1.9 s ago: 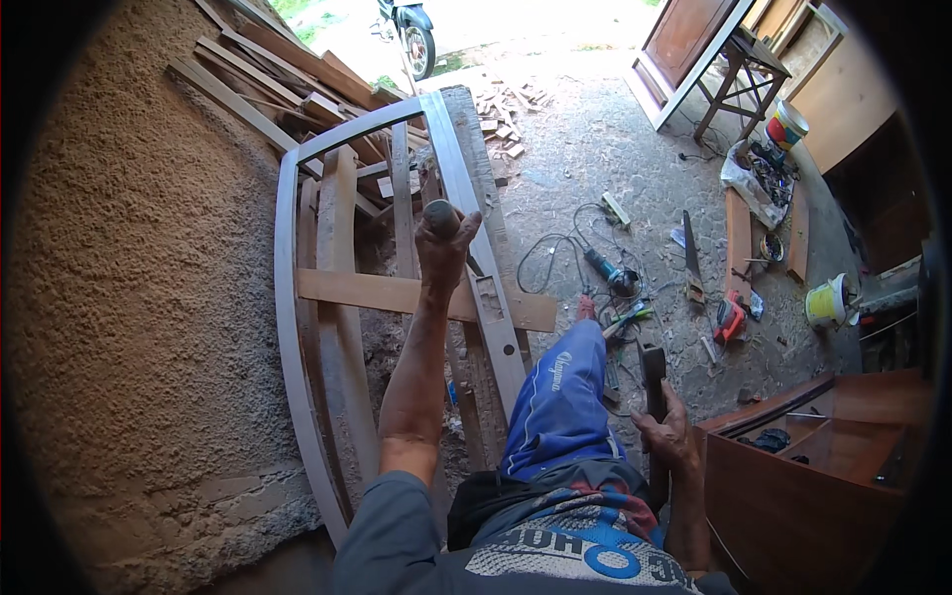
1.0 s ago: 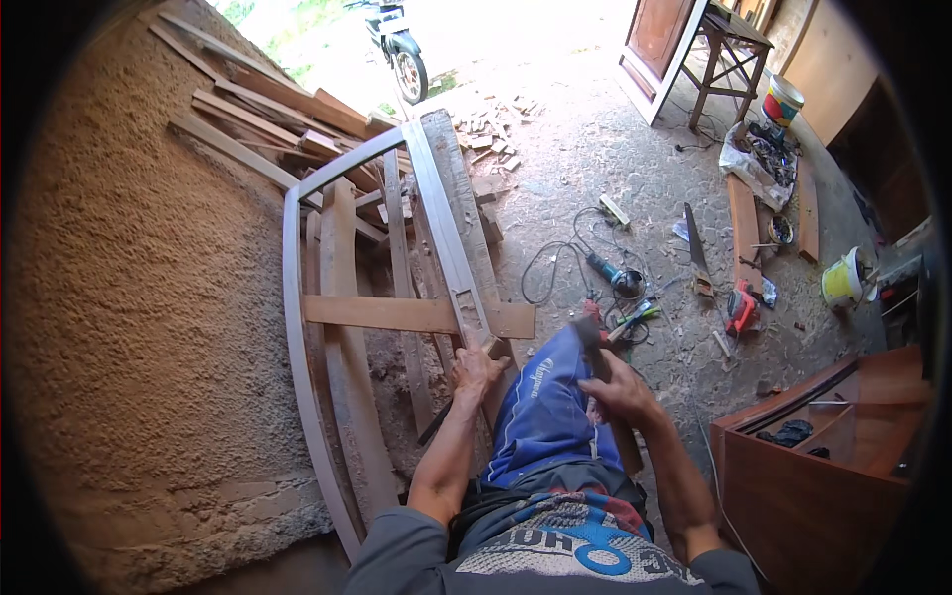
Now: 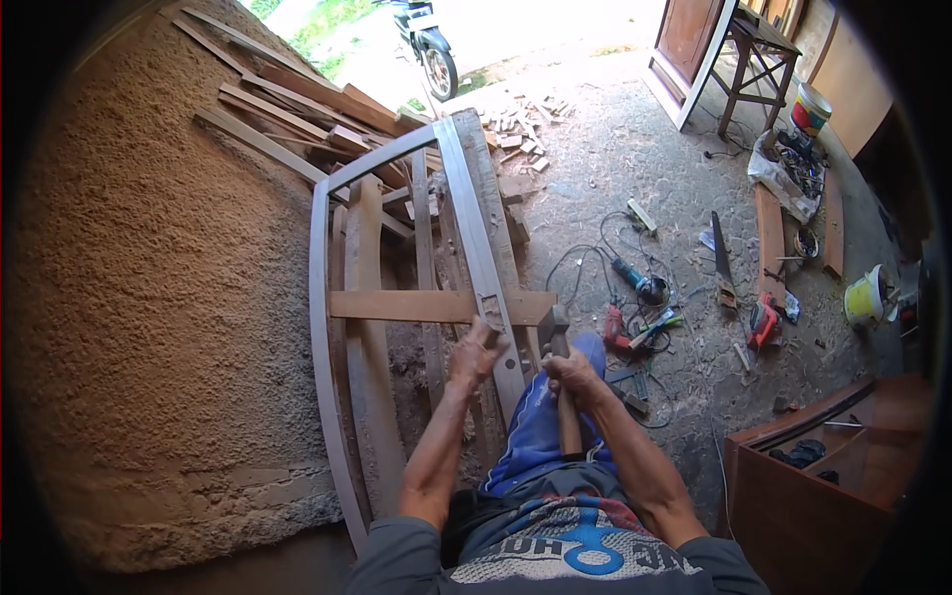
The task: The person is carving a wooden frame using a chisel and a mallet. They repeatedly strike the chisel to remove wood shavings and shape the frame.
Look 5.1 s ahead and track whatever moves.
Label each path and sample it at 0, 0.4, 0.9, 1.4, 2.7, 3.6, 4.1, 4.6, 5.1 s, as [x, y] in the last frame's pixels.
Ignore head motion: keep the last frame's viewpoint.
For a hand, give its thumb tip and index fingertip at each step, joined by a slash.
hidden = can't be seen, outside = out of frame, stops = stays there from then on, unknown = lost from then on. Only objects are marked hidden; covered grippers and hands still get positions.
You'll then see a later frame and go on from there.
wooden-handled chisel: [482, 348] [457, 262] [460, 252] [470, 258] [483, 250] [461, 249] [484, 265] [476, 320] [476, 308]
hatchet used as a mallet: [562, 375] [611, 366] [613, 369] [498, 207] [549, 108] [497, 215] [517, 255] [615, 386] [611, 407]
left hand: [513, 337]/[488, 321] [478, 241]/[467, 245] [477, 235]/[467, 240] [492, 250]/[482, 244] [500, 240]/[493, 238] [487, 238]/[478, 240] [515, 243]/[503, 233] [492, 295]/[483, 299] [501, 296]/[488, 299]
right hand: [550, 363]/[554, 352] [589, 361]/[599, 336] [591, 366]/[601, 340] [501, 257]/[509, 187] [499, 182]/[499, 145] [503, 261]/[500, 217] [534, 275]/[535, 259] [592, 390]/[599, 360] [589, 427]/[602, 390]

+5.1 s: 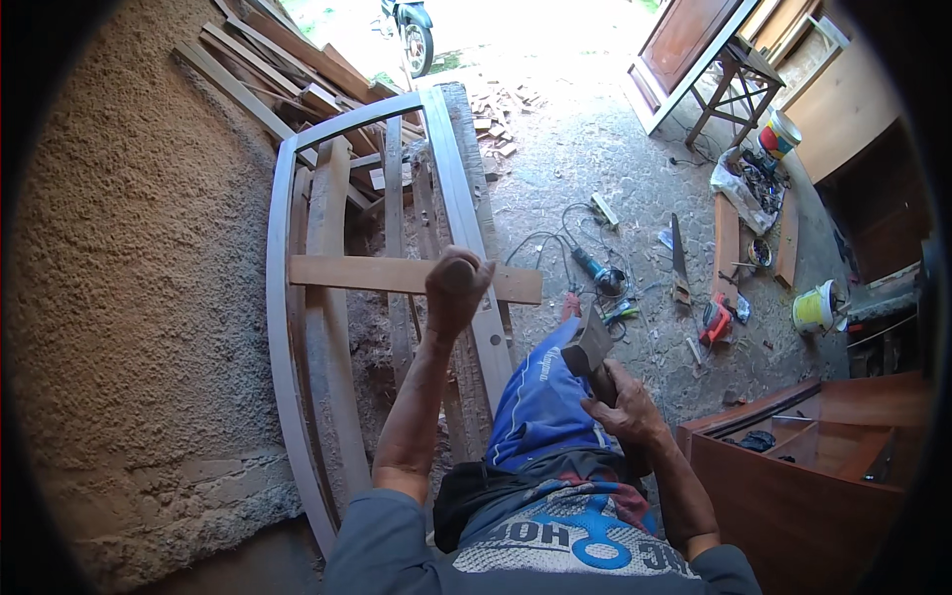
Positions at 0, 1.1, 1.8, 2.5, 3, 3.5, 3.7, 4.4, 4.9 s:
wooden-handled chisel: [461, 280] [489, 350] [489, 348] [486, 340] [485, 335] [471, 327] [486, 349] [497, 348] [495, 335]
hatchet used as a mallet: [604, 384] [571, 426] [559, 398] [562, 379] [558, 377] [566, 403] [573, 402] [562, 415] [564, 391]
left hand: [488, 268]/[476, 271] [511, 372]/[509, 365] [511, 373]/[509, 368] [505, 376]/[507, 372] [507, 372]/[506, 368] [490, 334]/[482, 331] [506, 371]/[503, 361] [516, 376]/[517, 364] [515, 373]/[517, 365]
right hand: [585, 404]/[592, 367] [554, 431]/[555, 427] [544, 400]/[540, 396] [545, 394]/[544, 390] [539, 395]/[538, 391] [555, 413]/[559, 404] [562, 411]/[569, 404] [554, 416]/[555, 413] [551, 401]/[554, 398]

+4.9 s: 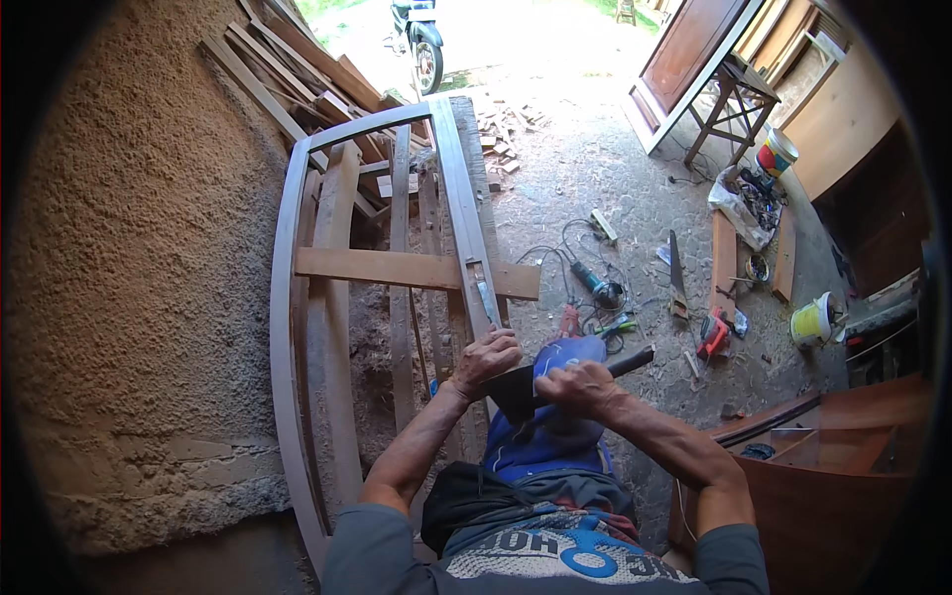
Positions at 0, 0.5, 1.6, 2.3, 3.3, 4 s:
wooden-handled chisel: [495, 327] [475, 315] [485, 338] [487, 346] stops
hatchet used as a mallet: [562, 382] [554, 386] [566, 397] [559, 415] [556, 404] [542, 401]
left hand: [514, 365]/[516, 356] [494, 312]/[488, 303] [510, 383]/[503, 358] [508, 382]/[505, 367] [503, 381]/[505, 372] [499, 377]/[500, 371]
right hand: [548, 393]/[552, 389] [548, 393]/[550, 389] [553, 410]/[558, 399] [552, 423]/[555, 417] [538, 408]/[541, 402] [530, 413]/[528, 408]

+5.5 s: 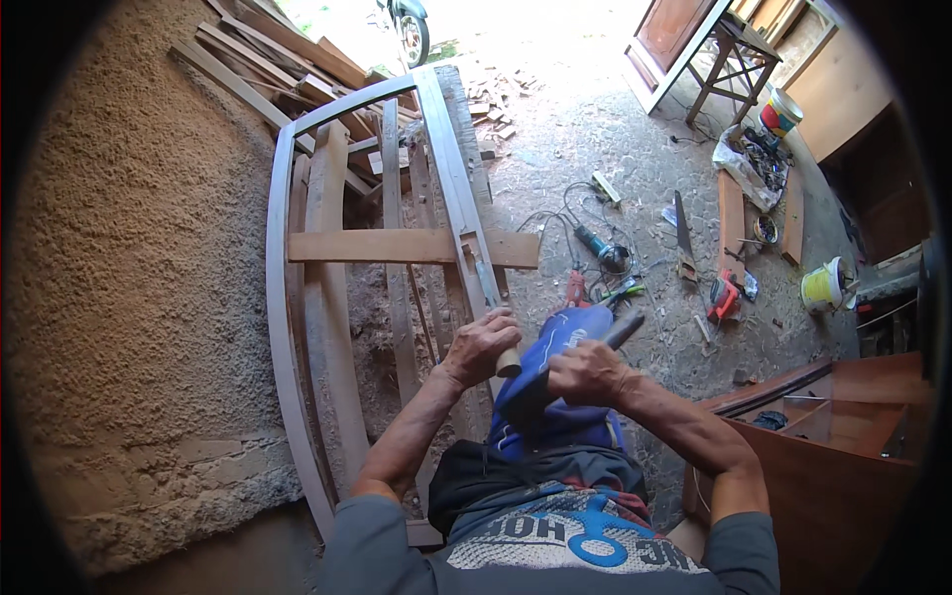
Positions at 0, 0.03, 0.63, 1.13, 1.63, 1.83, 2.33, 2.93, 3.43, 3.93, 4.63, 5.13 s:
wooden-handled chisel: [497, 320] [497, 319] [496, 308] [492, 299] [494, 303] [497, 308] [499, 307] [494, 295] [494, 297] [483, 294] stops
hatchet used as a mallet: [565, 372] [566, 375] [568, 354] [564, 350] [566, 347] [571, 369] [565, 363] [568, 345] [567, 351] [580, 352] [554, 349] [554, 346]
left hand: [512, 347]/[515, 337] [512, 348]/[515, 338] [516, 346]/[520, 337] [509, 333]/[511, 322] [512, 331]/[513, 318] [514, 333]/[515, 321] [518, 336]/[518, 327] [509, 326]/[512, 316] [511, 326]/[514, 316] [503, 313]/[498, 302] [501, 334]/[501, 324] [498, 333]/[501, 326]
right hand: [557, 370]/[557, 368] [557, 373]/[557, 372] [556, 362]/[559, 360] [555, 361]/[557, 357] [557, 362]/[559, 358] [555, 376]/[555, 373] [555, 372]/[556, 368] [552, 352]/[554, 349] [552, 361]/[551, 356] [567, 368]/[573, 356] [543, 355]/[539, 350] [544, 356]/[543, 350]

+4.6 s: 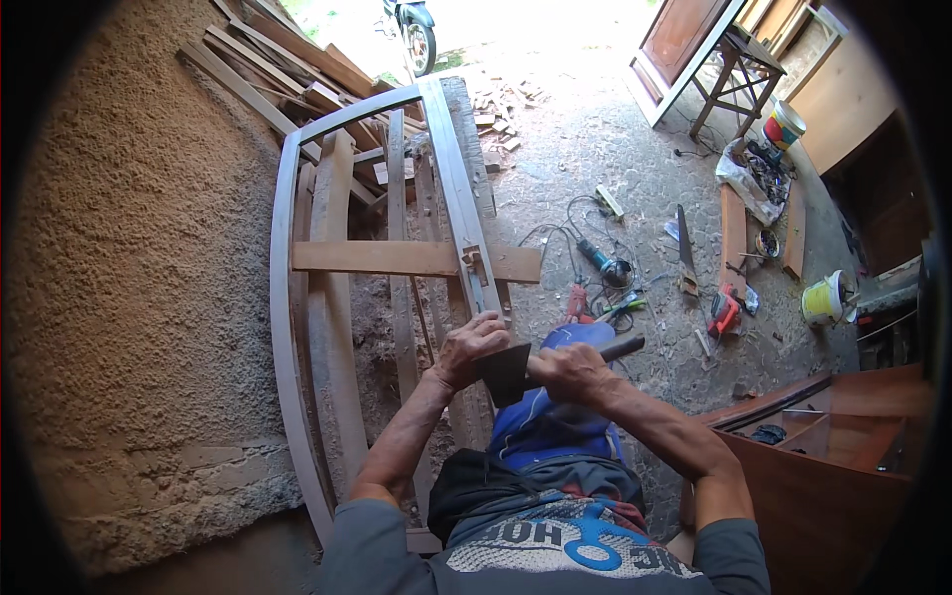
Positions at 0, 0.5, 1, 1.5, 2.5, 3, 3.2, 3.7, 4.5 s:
wooden-handled chisel: [485, 315] [483, 315] [486, 328] [481, 322] [482, 322] [484, 317] [482, 303] [483, 295] [488, 334]
hatchet used as a mallet: [553, 366] [554, 363] [554, 378] [546, 380] [548, 387] [542, 375] [541, 367] [546, 355] [575, 381]
left hand: [502, 351]/[503, 341] [499, 349]/[503, 343] [499, 356]/[503, 347] [493, 343]/[497, 341] [491, 351]/[496, 342] [496, 346]/[499, 338] [496, 344]/[499, 336] [505, 326]/[500, 317] [500, 357]/[505, 348]
right hand: [543, 372]/[539, 367] [544, 373]/[543, 367] [539, 388]/[537, 381] [532, 388]/[533, 381] [537, 393]/[537, 388] [534, 384]/[532, 379] [533, 380]/[532, 374] [539, 362]/[535, 356] [558, 396]/[567, 385]

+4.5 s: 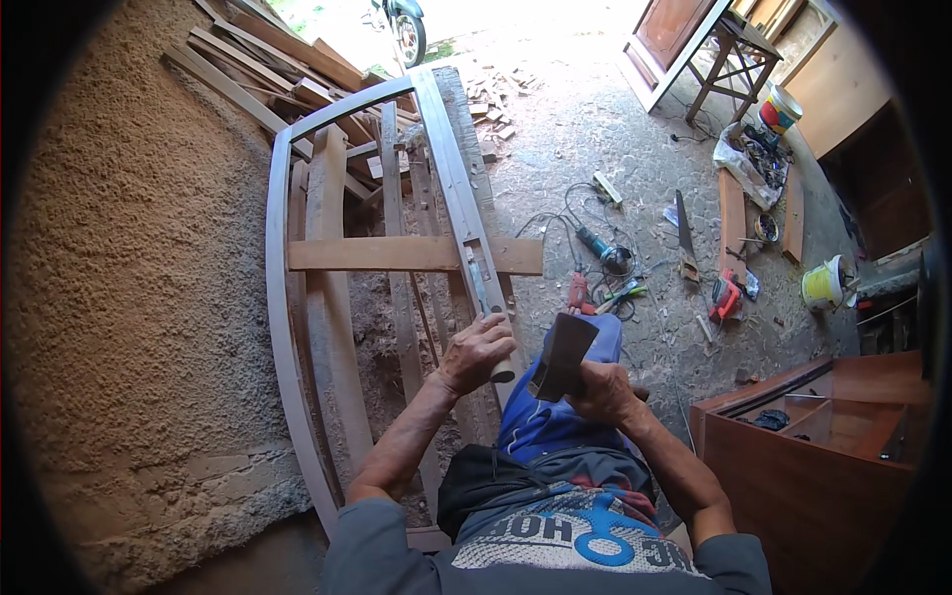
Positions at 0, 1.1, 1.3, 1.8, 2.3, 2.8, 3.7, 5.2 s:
wooden-handled chisel: [492, 330] [431, 244] [434, 282] [443, 322] [414, 199] [442, 200] [444, 207] [449, 212]
hatchet used as a mallet: [583, 375] [571, 339] [580, 342] [635, 363] [648, 377] [658, 372] [522, 166] [535, 233]
left hand: [506, 353]/[511, 344] [440, 247]/[438, 224] [461, 268]/[466, 248] [468, 309]/[456, 304] [433, 169]/[401, 170] [467, 181]/[459, 186] [465, 189]/[456, 171] [474, 194]/[464, 203]
right hand: [566, 391]/[575, 380] [557, 359]/[574, 341] [563, 362]/[581, 347] [614, 344]/[622, 336] [633, 364]/[640, 359] [644, 361]/[650, 356] [530, 199]/[525, 144] [546, 254]/[545, 229]

